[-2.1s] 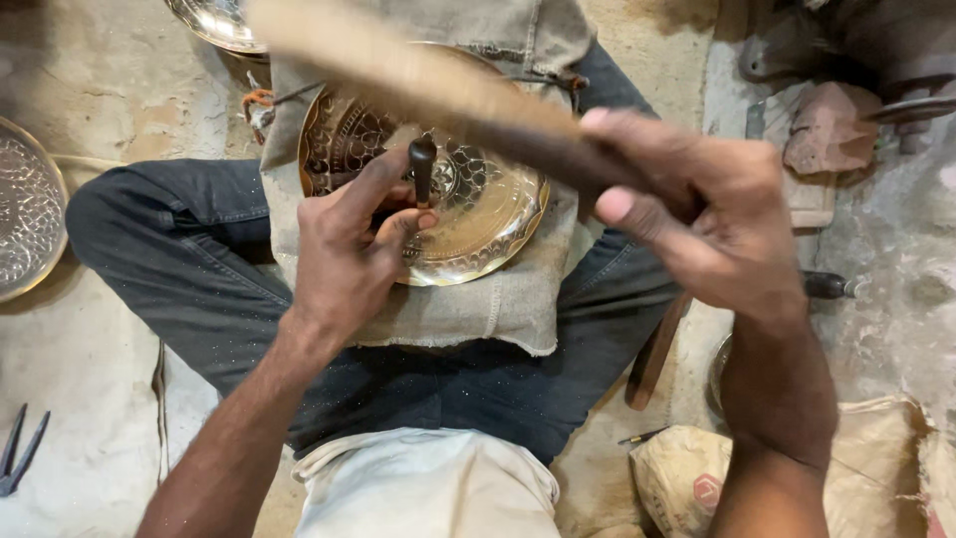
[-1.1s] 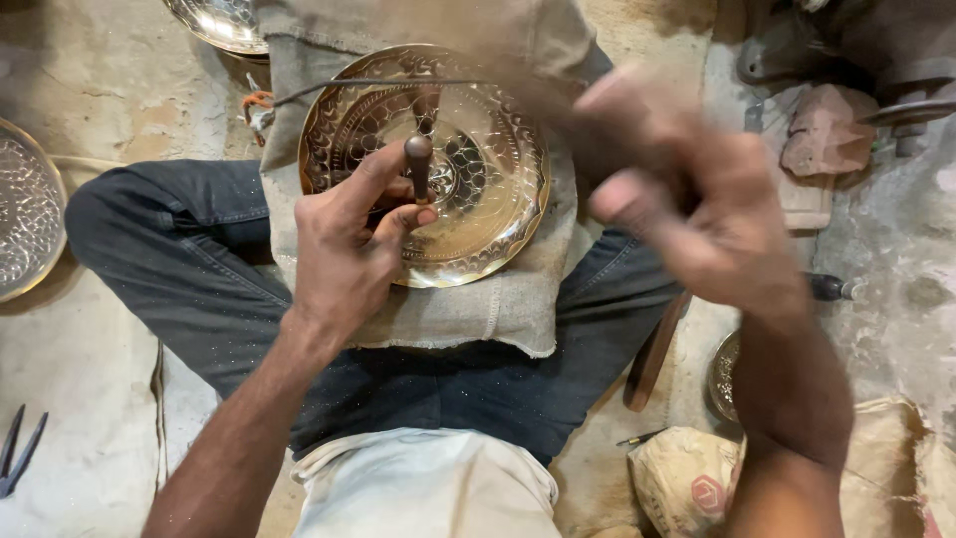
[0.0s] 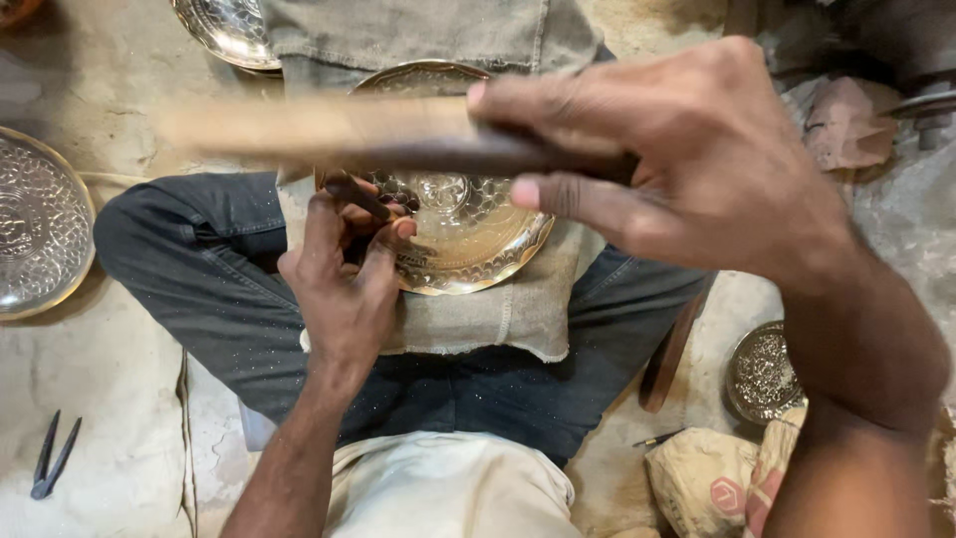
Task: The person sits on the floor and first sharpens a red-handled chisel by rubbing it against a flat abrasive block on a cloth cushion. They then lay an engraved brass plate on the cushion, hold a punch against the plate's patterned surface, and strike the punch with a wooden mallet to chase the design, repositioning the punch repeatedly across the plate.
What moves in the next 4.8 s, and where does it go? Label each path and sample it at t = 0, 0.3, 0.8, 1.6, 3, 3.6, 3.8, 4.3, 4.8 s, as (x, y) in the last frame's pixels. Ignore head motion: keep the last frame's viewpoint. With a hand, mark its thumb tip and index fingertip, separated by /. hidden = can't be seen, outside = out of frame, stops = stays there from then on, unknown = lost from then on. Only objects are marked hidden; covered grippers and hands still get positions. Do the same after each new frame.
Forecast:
flat wooden mallet: (396, 131) (325, 109) (308, 107) (301, 78) (536, 82) (449, 117) (526, 95) (467, 117) (514, 84)
dark metal punch: (361, 199) (362, 199) (372, 200) (384, 203) (424, 170) (428, 170) (430, 166) (436, 172) (444, 165)
left hand: (391, 217)/(371, 190) (396, 221)/(373, 194) (390, 225)/(380, 188) (391, 235)/(385, 179) (410, 204)/(419, 140) (415, 201)/(422, 147) (417, 198)/(424, 150) (424, 200)/(429, 142) (429, 202)/(433, 140)
right hand: (494, 193)/(462, 93) (487, 201)/(441, 79) (541, 223)/(511, 136) (523, 201)/(491, 104) (637, 211)/(680, 118) (561, 207)/(567, 101) (601, 224)/(617, 136) (609, 213)/(625, 131) (590, 204)/(615, 106)

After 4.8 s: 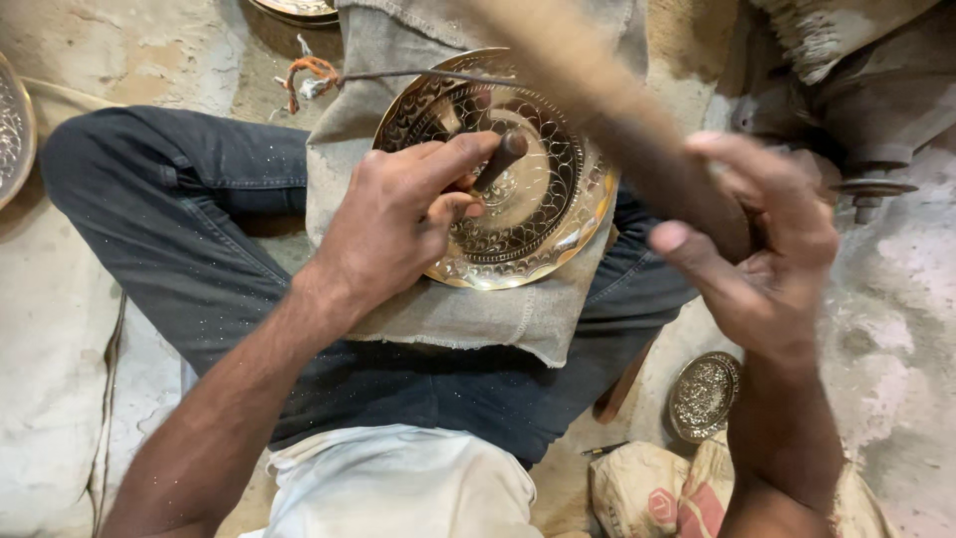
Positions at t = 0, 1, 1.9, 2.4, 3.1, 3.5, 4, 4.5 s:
flat wooden mallet: (605, 105) (552, 112) (631, 127) (611, 127) (675, 125) (645, 124) (739, 110) (648, 149)
dark metal punch: (497, 163) (502, 161) (529, 163) (526, 161) (533, 163) (534, 165) (537, 161) (538, 158)
left hand: (472, 196)/(495, 137) (462, 186)/(505, 135) (495, 191)/(534, 133) (494, 188)/(539, 127) (483, 182)/(545, 126) (481, 181)/(547, 125) (477, 178)/(545, 126) (491, 171)/(548, 126)
right hand: (651, 231)/(697, 147) (651, 236)/(693, 148) (665, 265)/(720, 207) (672, 250)/(725, 192) (687, 255)/(763, 190) (671, 264)/(730, 196) (677, 264)/(735, 204) (678, 266)/(728, 196)

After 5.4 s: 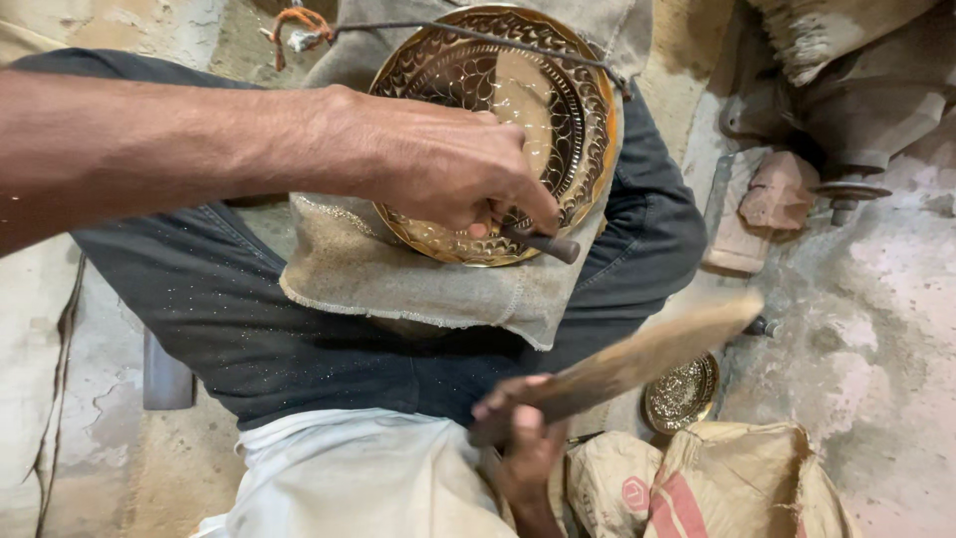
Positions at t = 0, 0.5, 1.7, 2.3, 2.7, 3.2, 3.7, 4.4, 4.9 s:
flat wooden mallet: (620, 368) (548, 338) (685, 308) (695, 297) (582, 269) (671, 153) (612, 127) (731, 104) (577, 135)
dark metal punch: (538, 242) (529, 257) (540, 204) (539, 207) (531, 214) (474, 142) (483, 139) stops
left hand: (487, 219)/(547, 229) (488, 211)/(539, 237) (483, 206)/(551, 188) (483, 210)/(552, 192) (481, 209)/(548, 194) (459, 186)/(482, 116) (459, 180)/(484, 111) stops
right hand: (533, 406)/(538, 384) (495, 409)/(501, 393) (604, 385)/(604, 357) (587, 379)/(585, 352) (552, 373)/(558, 346) (620, 247)/(656, 212) (660, 224)/(685, 173) (647, 241)/(670, 196) (624, 242)/(653, 201)

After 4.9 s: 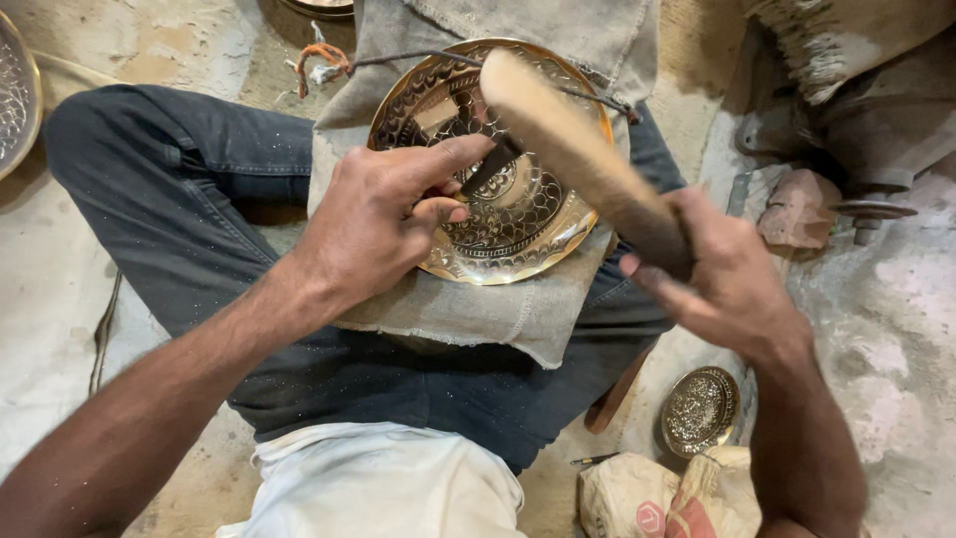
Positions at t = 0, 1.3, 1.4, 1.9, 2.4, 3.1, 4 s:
flat wooden mallet: (583, 157) (636, 154) (631, 171) (624, 179) (663, 194) (647, 176) (602, 197)
dark metal punch: (487, 167) (510, 174) (509, 173) (510, 173) (512, 177) (512, 179) (510, 165)
left hand: (461, 205)/(492, 136) (453, 193)/(517, 143) (447, 196)/(515, 144) (444, 195)/(515, 143) (442, 190)/(517, 147) (433, 183)/(515, 152) (460, 182)/(520, 137)
right hand: (629, 263)/(659, 222) (623, 289)/(632, 258) (623, 290)/(622, 269) (622, 297)/(623, 266) (590, 315)/(604, 287) (596, 307)/(611, 271) (618, 303)/(626, 276)

